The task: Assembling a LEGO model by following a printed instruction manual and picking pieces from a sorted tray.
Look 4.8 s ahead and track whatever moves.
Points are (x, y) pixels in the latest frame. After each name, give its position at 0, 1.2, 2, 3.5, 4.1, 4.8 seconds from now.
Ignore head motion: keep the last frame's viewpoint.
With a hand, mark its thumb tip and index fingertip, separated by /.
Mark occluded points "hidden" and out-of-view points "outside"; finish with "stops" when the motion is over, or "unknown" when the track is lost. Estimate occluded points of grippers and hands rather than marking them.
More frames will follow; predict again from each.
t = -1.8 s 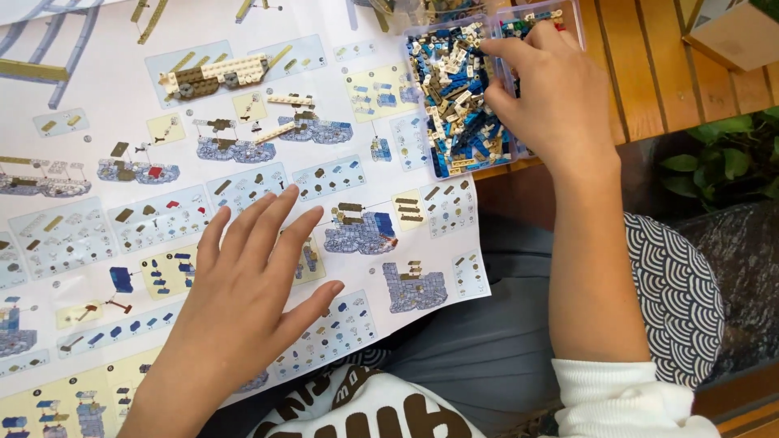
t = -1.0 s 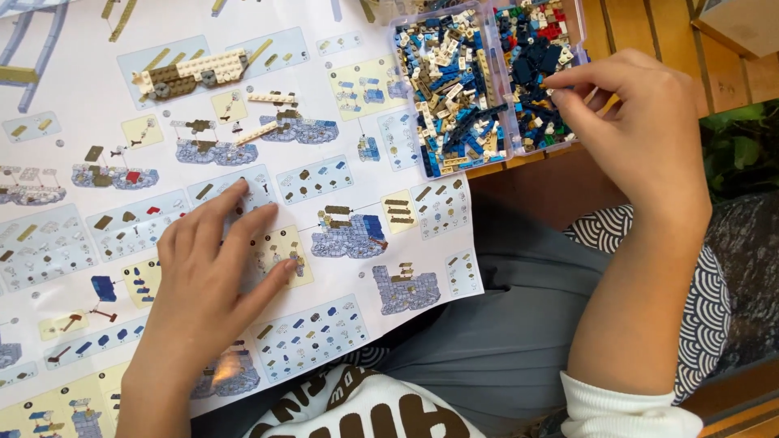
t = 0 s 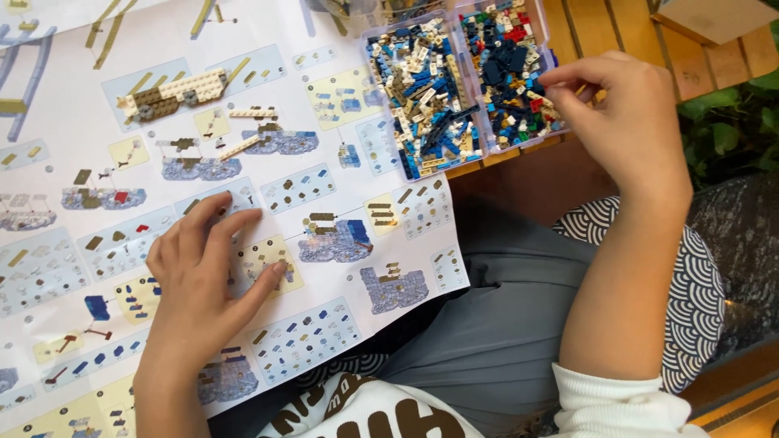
long tan LEGO plate: hidden (523, 64) (252, 118) (251, 113) (214, 135) (214, 135)
left hand: (277, 269)/(259, 218) (275, 270)/(259, 219) (258, 281)/(242, 228) (290, 284)/(238, 219) (271, 284)/(244, 226) (244, 284)/(241, 235)
right hand: (557, 89)/(543, 80) (512, 75)/(533, 69) (258, 138)/(243, 124) (263, 118)/(259, 105) (297, 108)/(282, 81) unknown

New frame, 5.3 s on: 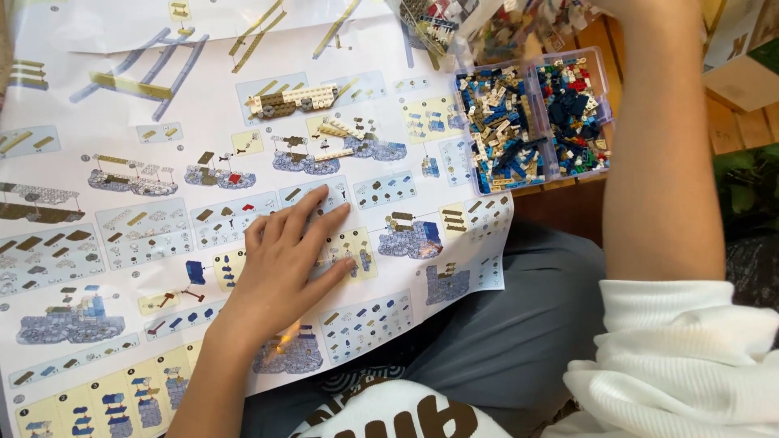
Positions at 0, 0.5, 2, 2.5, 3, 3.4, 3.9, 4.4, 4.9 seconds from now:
plastic bag of mixed LEGO pieces: hidden (463, 118) (326, 247) (370, 289) (387, 281) (358, 192) (568, 24) hidden hidden
wide white LEGO plate: hidden hidden hidden (354, 153) (326, 172) stops
left hand: (348, 260)/(347, 214) (368, 287)/(342, 205) (297, 271)/(285, 263) (332, 294)/(330, 277) (344, 285)/(345, 268) (307, 238)/(305, 206) (312, 244)/(305, 200) (319, 240)/(322, 207) (319, 238)/(327, 214)

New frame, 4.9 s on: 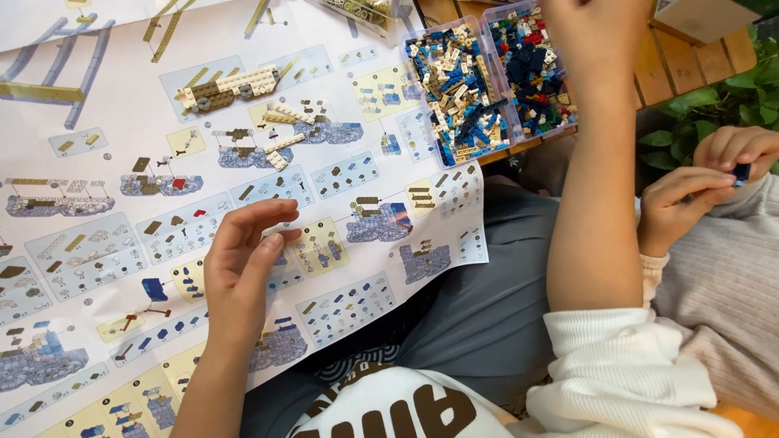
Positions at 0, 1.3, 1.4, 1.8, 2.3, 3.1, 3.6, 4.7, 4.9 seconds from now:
small white LEGO plate: hidden hidden hidden (350, 155) (327, 142) (322, 149) stops
small white LEGO plate: hidden hidden hidden hidden hidden hidden (460, 97) (312, 137) (313, 143)
left hand: (277, 236)/(282, 209) (282, 254)/(291, 228) (282, 257)/(292, 231) (296, 258)/(297, 231) (316, 253)/(307, 228) (323, 252)/(315, 226) (324, 251)/(317, 223) (320, 256)/(308, 227) (320, 256)/(309, 226)
right hand: outside/(543, 3) (462, 114)/(468, 98) (444, 112)/(449, 100) (355, 150)/(365, 140) (334, 140)/(343, 135) (496, 102)/(490, 89) (464, 96)/(465, 96) (327, 146)/(313, 126) (321, 148)/(312, 137)

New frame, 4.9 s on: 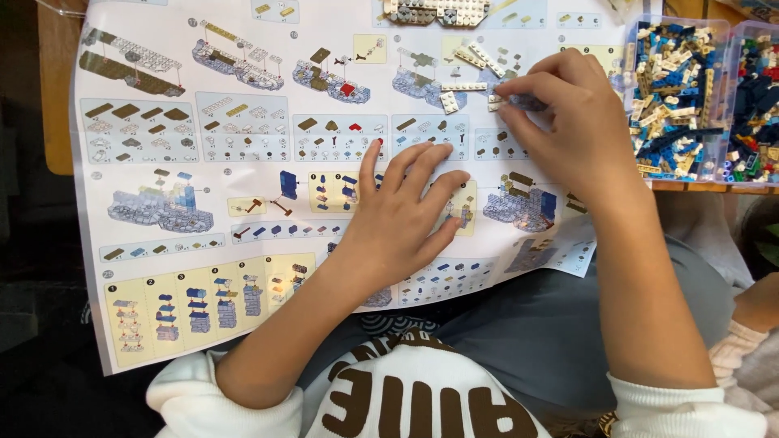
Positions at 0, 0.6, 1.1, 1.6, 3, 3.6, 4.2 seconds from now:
small white LEGO plate: (495, 107) (477, 113) (481, 105) stops
small white LEGO plate: (497, 97) (481, 105) (482, 98) (480, 97) stops
small olive-brown LEGO plate: hidden hidden hidden hidden hidden (656, 80) (680, 88)
left hand: (456, 216)/(460, 181) (457, 217)/(459, 183) (448, 236)/(453, 171) (345, 201)/(298, 143) (324, 208)/(290, 156) stops
right hand: (505, 106)/(501, 89) (486, 112)/(489, 99) (486, 108)/(491, 94) (488, 110)/(488, 94) (671, 90)/(668, 68) (656, 87)/(660, 75) (653, 107)/(682, 106)

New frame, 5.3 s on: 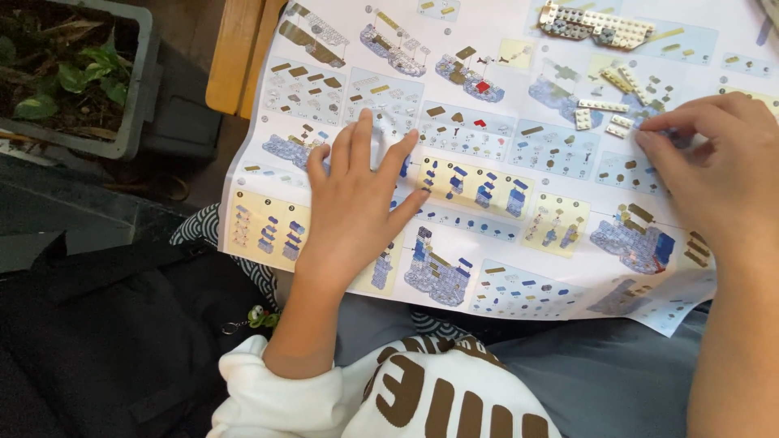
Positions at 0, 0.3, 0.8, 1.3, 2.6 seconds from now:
right hand: (641, 130)/(644, 126) (627, 138)/(627, 129) outside outside outside

